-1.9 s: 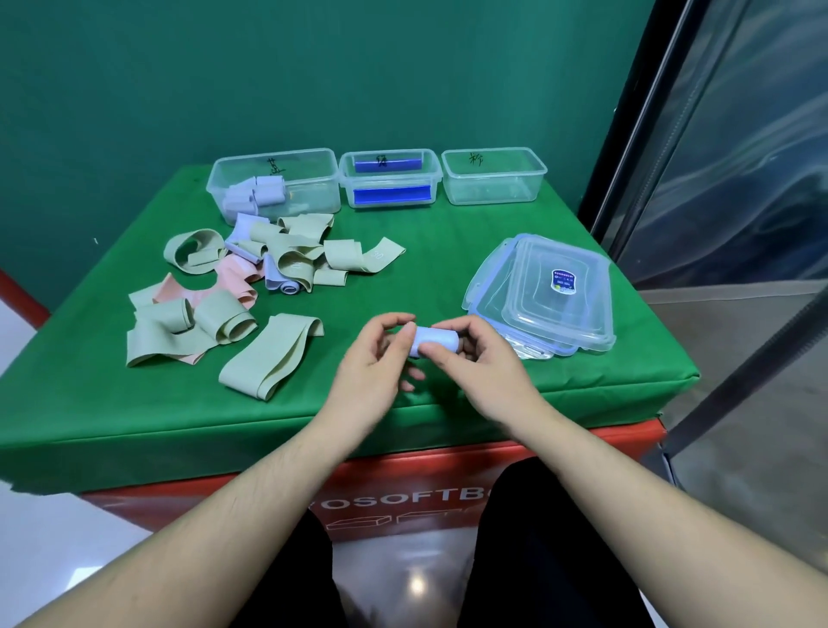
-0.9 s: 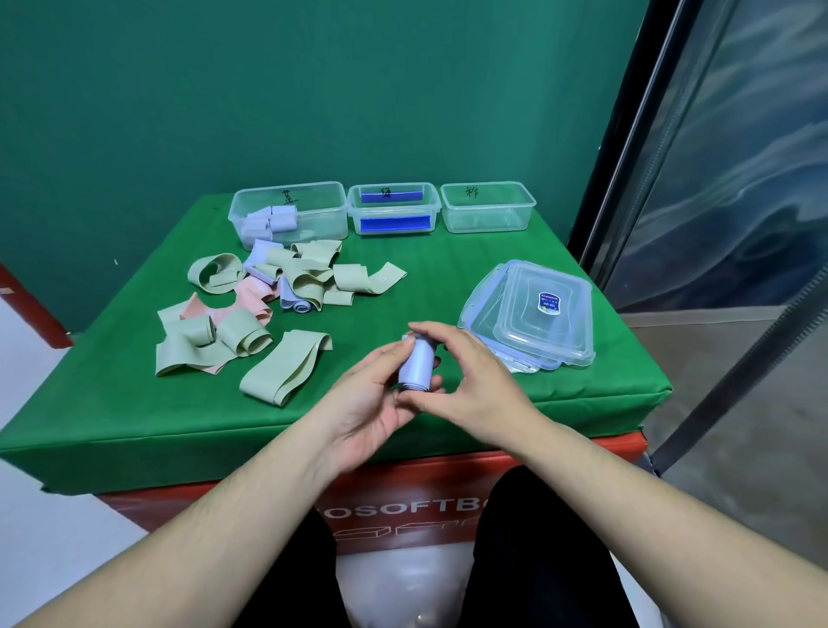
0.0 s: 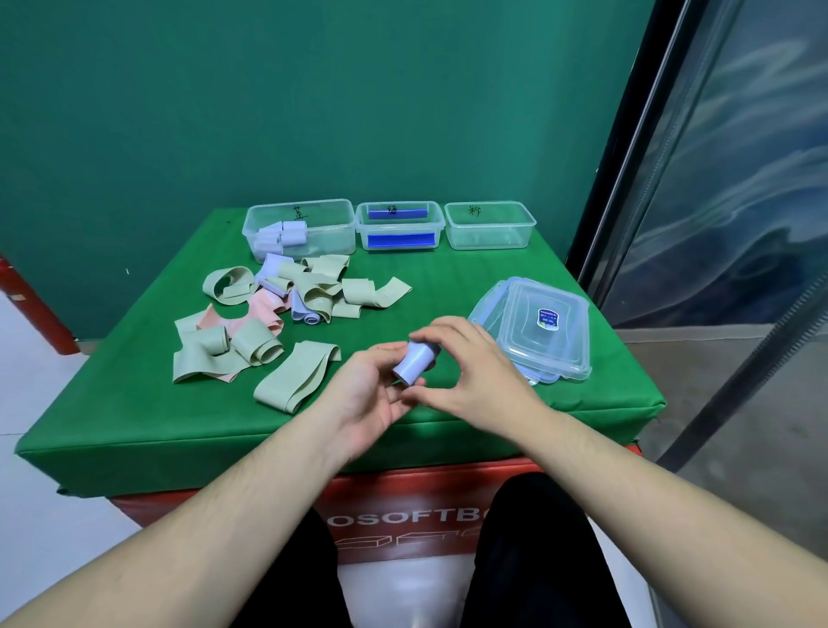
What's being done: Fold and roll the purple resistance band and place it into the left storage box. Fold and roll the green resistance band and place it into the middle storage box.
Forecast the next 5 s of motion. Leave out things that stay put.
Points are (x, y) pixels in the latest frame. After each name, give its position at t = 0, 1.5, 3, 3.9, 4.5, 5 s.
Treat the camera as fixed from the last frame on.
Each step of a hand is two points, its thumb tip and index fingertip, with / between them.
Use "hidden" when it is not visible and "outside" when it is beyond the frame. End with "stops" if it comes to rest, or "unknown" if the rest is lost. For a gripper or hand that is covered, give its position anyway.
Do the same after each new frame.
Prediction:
rolled purple resistance band: (414, 363) (332, 255) (292, 243) stops
left hand: (410, 356)/(417, 345) (324, 265)/(325, 249) (272, 221)/(279, 231) (273, 220)/(281, 231) (272, 213)/(281, 222) (292, 245)/(298, 250)
right hand: (405, 391)/(411, 340) (335, 257)/(343, 234) (303, 243)/(303, 238) (304, 247)/(302, 243) (292, 230)/(302, 227) (297, 241)/(307, 234)

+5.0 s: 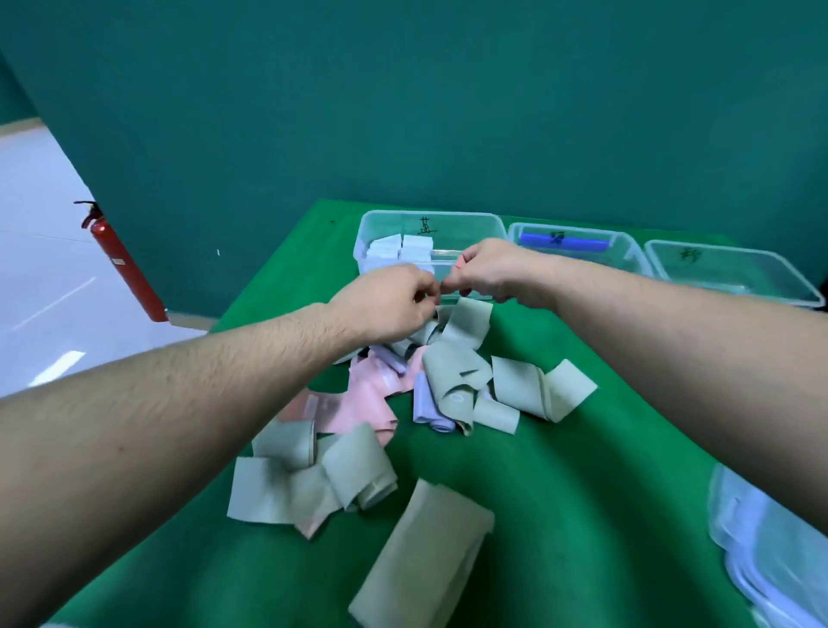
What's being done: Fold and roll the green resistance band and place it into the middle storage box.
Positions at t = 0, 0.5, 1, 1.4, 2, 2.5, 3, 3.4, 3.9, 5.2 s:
green resistance band: (454, 375) (454, 375) (454, 375) (454, 375) (482, 367) (564, 378) (667, 576) outside (659, 611) (615, 515)
loose purple resistance band: (428, 404) (428, 404) (445, 406) (461, 407) (470, 415) (505, 484) stops
left hand: (430, 298)/(435, 304) (425, 388)/(419, 374) (427, 418)/(439, 380) (464, 416)/(483, 401) (474, 414)/(491, 395) (517, 332)/(521, 353) (651, 508)/(645, 480) outside (662, 546)/(654, 514) (604, 546)/(620, 537)
right hand: (437, 291)/(455, 283) (475, 400)/(478, 404) (494, 450)/(493, 451) (460, 389)/(476, 429) (495, 375)/(491, 405) (583, 340)/(599, 364) outside (825, 590)/(810, 581) (693, 514)/(700, 524) (620, 522)/(611, 509)

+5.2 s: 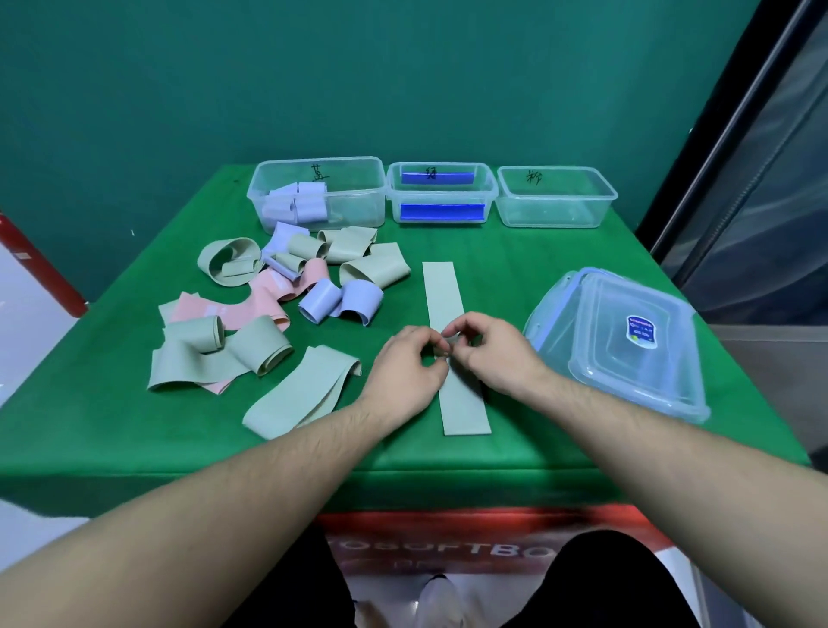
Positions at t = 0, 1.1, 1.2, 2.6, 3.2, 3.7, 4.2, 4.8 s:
left hand: (441, 363)/(448, 352) (451, 419)/(455, 418) (449, 420)/(457, 421) (459, 420)/(456, 413) (460, 420)/(454, 405) (459, 413)/(453, 395) (453, 409)/(453, 391) (447, 396)/(454, 386)
right hand: (452, 347)/(444, 338) (471, 422)/(469, 417) (472, 420)/(471, 417) (470, 418)/(468, 413) (470, 415)/(465, 411) (471, 415)/(465, 395) (469, 407)/(463, 394) (469, 403)/(464, 387)

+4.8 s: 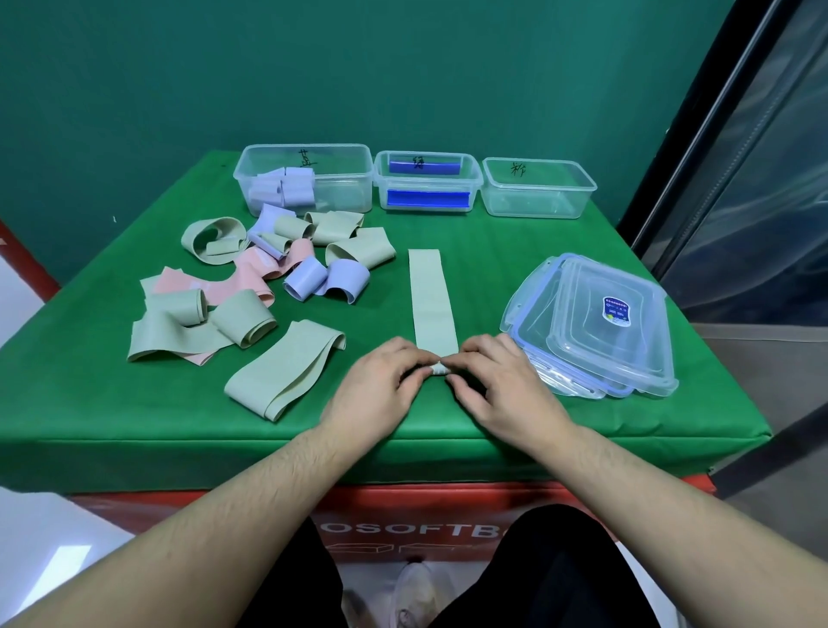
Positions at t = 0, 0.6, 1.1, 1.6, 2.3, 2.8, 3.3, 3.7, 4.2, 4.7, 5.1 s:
green resistance band: (432, 313) (434, 314) (437, 331) (436, 328) (436, 325) (436, 325) (436, 334) (437, 340) (437, 339) stops
left hand: (429, 367)/(436, 359) (434, 369)/(437, 359) (436, 393)/(437, 382) (432, 390)/(435, 378) (428, 381)/(433, 369) (433, 382)/(437, 361) (434, 391)/(436, 378) (432, 399)/(433, 386) (430, 391)/(433, 379) (427, 387)/(434, 371) (428, 380)/(434, 364)
right hand: (451, 376)/(446, 361) (452, 373)/(446, 354) (458, 394)/(455, 381) (456, 386)/(451, 372) (451, 375)/(446, 360) (452, 376)/(446, 359) (456, 388)/(450, 370) (454, 398)/(454, 384) (452, 391)/(448, 370) (455, 380)/(448, 366) (455, 379)/(448, 359)

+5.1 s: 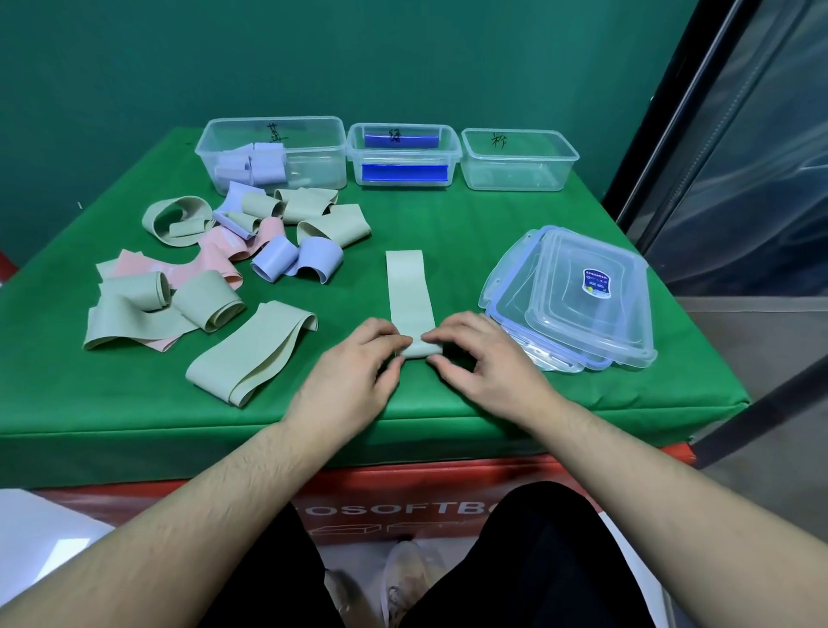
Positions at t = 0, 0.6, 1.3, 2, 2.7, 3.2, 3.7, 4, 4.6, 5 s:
green resistance band: (411, 309) (412, 305) (416, 325) (416, 322) (415, 316) (421, 326) (422, 341) (421, 337) (423, 333) (422, 329)
left hand: (402, 359)/(409, 342) (407, 354)/(411, 334) (404, 374)/(406, 362) (406, 369)/(410, 352) (403, 363)/(408, 342) (408, 361)/(410, 344) (411, 376)/(412, 360) (406, 375)/(413, 352) (407, 366)/(413, 346) (409, 353)/(415, 331)
right hand: (431, 357)/(424, 337) (438, 355)/(426, 331) (439, 369)/(427, 349) (429, 364)/(433, 345) (433, 360)/(426, 325) (433, 359)/(429, 338) (435, 377)/(434, 358) (435, 371)/(435, 352) (435, 362)/(433, 343) (435, 357)/(428, 337)

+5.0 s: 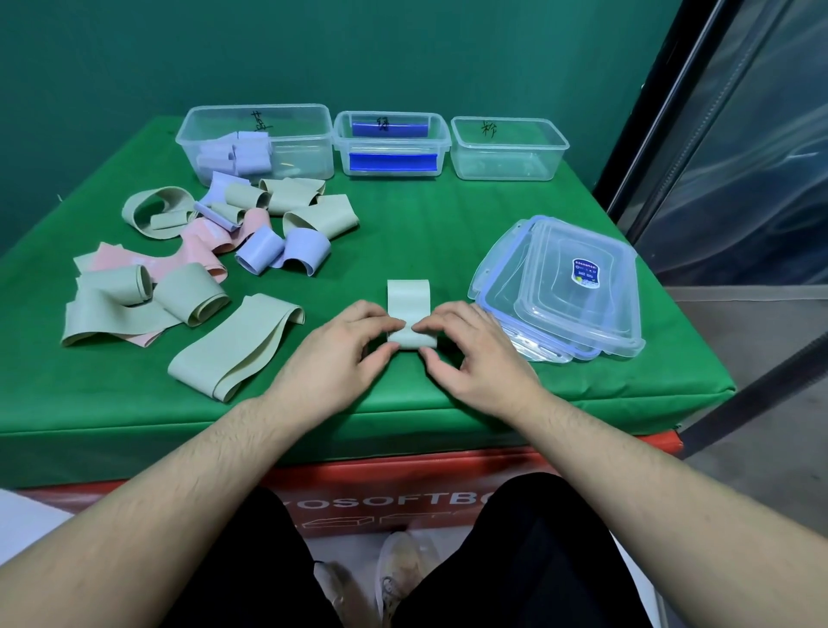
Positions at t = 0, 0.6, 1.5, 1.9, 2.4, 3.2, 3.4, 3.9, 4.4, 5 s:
green resistance band: (410, 321) (411, 316) (409, 340) (410, 334) (409, 329) (407, 316) (408, 313) (407, 305) (420, 324) (437, 324)
left hand: (397, 345)/(404, 323) (396, 335)/(402, 317) (395, 362)/(398, 342) (398, 358)/(401, 330) (394, 347)/(400, 325) (390, 336)/(398, 310) (391, 336)/(397, 302) (400, 317)/(404, 293) (412, 324)/(414, 297) (434, 314)/(437, 311)
right hand: (424, 349)/(417, 329) (428, 347)/(418, 320) (427, 361)/(420, 341) (420, 352)/(418, 328) (422, 348)/(420, 324) (435, 351)/(417, 308) (434, 350)/(418, 310) (431, 353)/(419, 297) (430, 337)/(424, 304) (443, 326)/(437, 306)

